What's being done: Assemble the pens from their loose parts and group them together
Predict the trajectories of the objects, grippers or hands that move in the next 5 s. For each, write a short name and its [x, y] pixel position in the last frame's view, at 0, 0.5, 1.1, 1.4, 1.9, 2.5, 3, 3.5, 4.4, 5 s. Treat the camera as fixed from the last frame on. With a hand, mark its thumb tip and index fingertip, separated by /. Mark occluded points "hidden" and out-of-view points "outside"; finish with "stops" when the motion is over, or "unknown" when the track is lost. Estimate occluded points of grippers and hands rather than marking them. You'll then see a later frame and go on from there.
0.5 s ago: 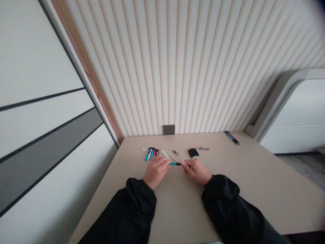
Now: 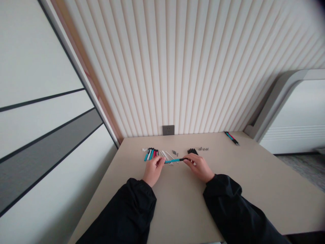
left hand: [165, 159]/[165, 164] [164, 158]/[165, 160] [163, 157]/[163, 157] [163, 157]/[163, 157] [163, 157]/[163, 157] [163, 157]/[163, 157] [165, 159]/[165, 157] [166, 161]/[167, 159] [165, 159]/[166, 157] [165, 160]/[166, 157]
right hand: [185, 160]/[183, 161] [184, 160]/[182, 162] [197, 149]/[195, 145] [200, 149]/[198, 147] [191, 155]/[189, 153] [188, 157]/[186, 156] [188, 157]/[186, 156] [190, 156]/[190, 166] [188, 158]/[187, 158] [189, 159]/[188, 165]

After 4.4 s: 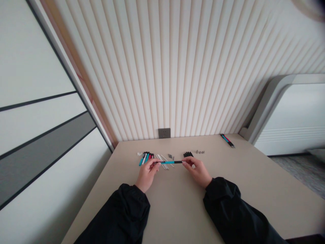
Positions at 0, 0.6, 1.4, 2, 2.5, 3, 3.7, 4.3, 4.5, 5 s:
blue pen with black grip: [170, 162] [171, 164] [163, 165] [165, 165] [167, 168] [166, 166] [223, 140] [225, 138] stops
left hand: [160, 164]/[161, 162] [161, 164]/[161, 161] [165, 167]/[156, 152] [158, 161]/[155, 154] [160, 165]/[160, 163] [160, 163]/[159, 161] [164, 165]/[165, 166] stops
right hand: [184, 163]/[183, 162] [184, 164]/[184, 170] [172, 180]/[174, 183] [176, 171]/[176, 173] [180, 170]/[183, 184] [179, 172]/[178, 180] [228, 147]/[228, 151] [226, 145]/[229, 149] [227, 145]/[230, 149] [227, 144]/[227, 142]

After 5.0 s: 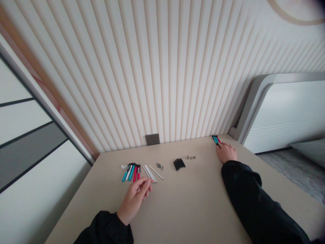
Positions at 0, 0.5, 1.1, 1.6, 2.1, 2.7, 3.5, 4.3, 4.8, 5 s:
left hand: [151, 182]/[154, 182] [151, 182]/[154, 183] [151, 182]/[155, 183] [151, 182]/[155, 183] [152, 182]/[155, 183] [152, 183]/[155, 183] [153, 183]/[156, 183] [152, 184]/[156, 184] [139, 179]/[142, 179] [136, 179]/[137, 177]
right hand: [218, 147]/[218, 144] [220, 147]/[218, 147] [219, 147]/[217, 146] [218, 146]/[218, 146] [220, 146]/[222, 148] [218, 146]/[220, 145] [219, 146]/[222, 145] [220, 146]/[223, 145] [192, 161]/[189, 159] [174, 172]/[171, 171]

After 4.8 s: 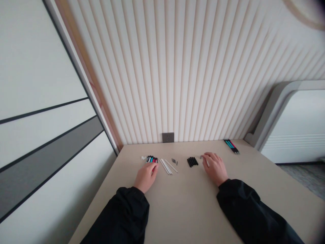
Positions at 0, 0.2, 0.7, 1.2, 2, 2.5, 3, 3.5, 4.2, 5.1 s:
red pen barrel: [156, 161] [156, 161] [156, 161] [158, 166] [159, 168] [160, 170] [161, 170] [160, 169] [157, 165] [157, 165]
white ink refill: [172, 165] [172, 165] [172, 165] [171, 165] [170, 167] hidden hidden hidden [169, 171] [169, 173]
left hand: [158, 167]/[160, 168] [154, 167]/[155, 166] [157, 170]/[158, 168] [158, 170]/[160, 168] [159, 171]/[162, 170] [160, 174]/[165, 175] [162, 174]/[166, 174] [161, 174]/[166, 173] [168, 175]/[168, 177] [168, 175]/[168, 177]
right hand: [205, 159]/[202, 157] [188, 166]/[185, 165] [173, 175]/[170, 171] [174, 175]/[171, 174] [177, 172]/[175, 174] [181, 168]/[176, 164] [179, 169]/[176, 166] [181, 168]/[177, 167] [172, 175]/[167, 169] [190, 164]/[191, 164]

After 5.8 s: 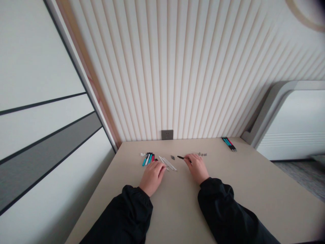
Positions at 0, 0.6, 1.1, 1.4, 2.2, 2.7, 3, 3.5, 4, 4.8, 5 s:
white ink refill: [167, 168] [166, 166] [166, 167] [166, 168] [167, 169] [166, 169] [168, 172] [170, 177] [171, 182] [166, 169] [168, 168]
black pen grip: [181, 158] [174, 165] [174, 166] [173, 167] [173, 167] [172, 168] [175, 164] [175, 163] [175, 164] [177, 166] [175, 168]
left hand: [165, 168]/[166, 170] [164, 168]/[165, 169] [165, 168]/[166, 170] [165, 169]/[166, 171] [164, 171]/[166, 172] [167, 170]/[168, 170] [164, 168]/[168, 162] [164, 172]/[170, 171] [171, 179]/[172, 181] [163, 169]/[168, 168] [163, 170]/[168, 168]
right hand: [185, 159]/[185, 160] [179, 165]/[178, 165] [178, 166]/[177, 167] [178, 166]/[177, 167] [178, 167]/[177, 167] [177, 169]/[174, 167] [178, 166]/[175, 165] [178, 166]/[175, 165] [179, 166]/[176, 165] [181, 167]/[179, 167] [179, 169]/[177, 168]

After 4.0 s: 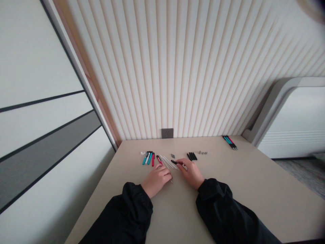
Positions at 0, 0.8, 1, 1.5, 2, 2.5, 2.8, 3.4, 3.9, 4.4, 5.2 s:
white ink refill: [171, 180] [166, 167] [168, 166] [168, 167] [169, 170] [168, 169] [167, 169] [167, 168] [167, 168] [165, 167] [160, 166]
black pen grip: [175, 163] [177, 164] [175, 166] [175, 167] [174, 168] [172, 172] [172, 173] [173, 167] [173, 166] [171, 169] [175, 164]
left hand: [171, 178]/[171, 180] [163, 167]/[167, 166] [163, 168]/[168, 167] [164, 169]/[169, 168] [167, 171]/[170, 170] [170, 177]/[171, 173] [170, 175]/[172, 174] [165, 169]/[169, 168] [166, 170]/[168, 170] [168, 172]/[171, 170] [158, 162]/[161, 158]
right hand: [178, 164]/[175, 164] [180, 166]/[178, 165] [179, 167]/[177, 167] [179, 168]/[177, 168] [178, 169]/[176, 169] [175, 174]/[172, 172] [175, 174]/[172, 172] [178, 168]/[174, 167] [178, 167]/[175, 165] [175, 171]/[173, 168] [180, 164]/[176, 165]

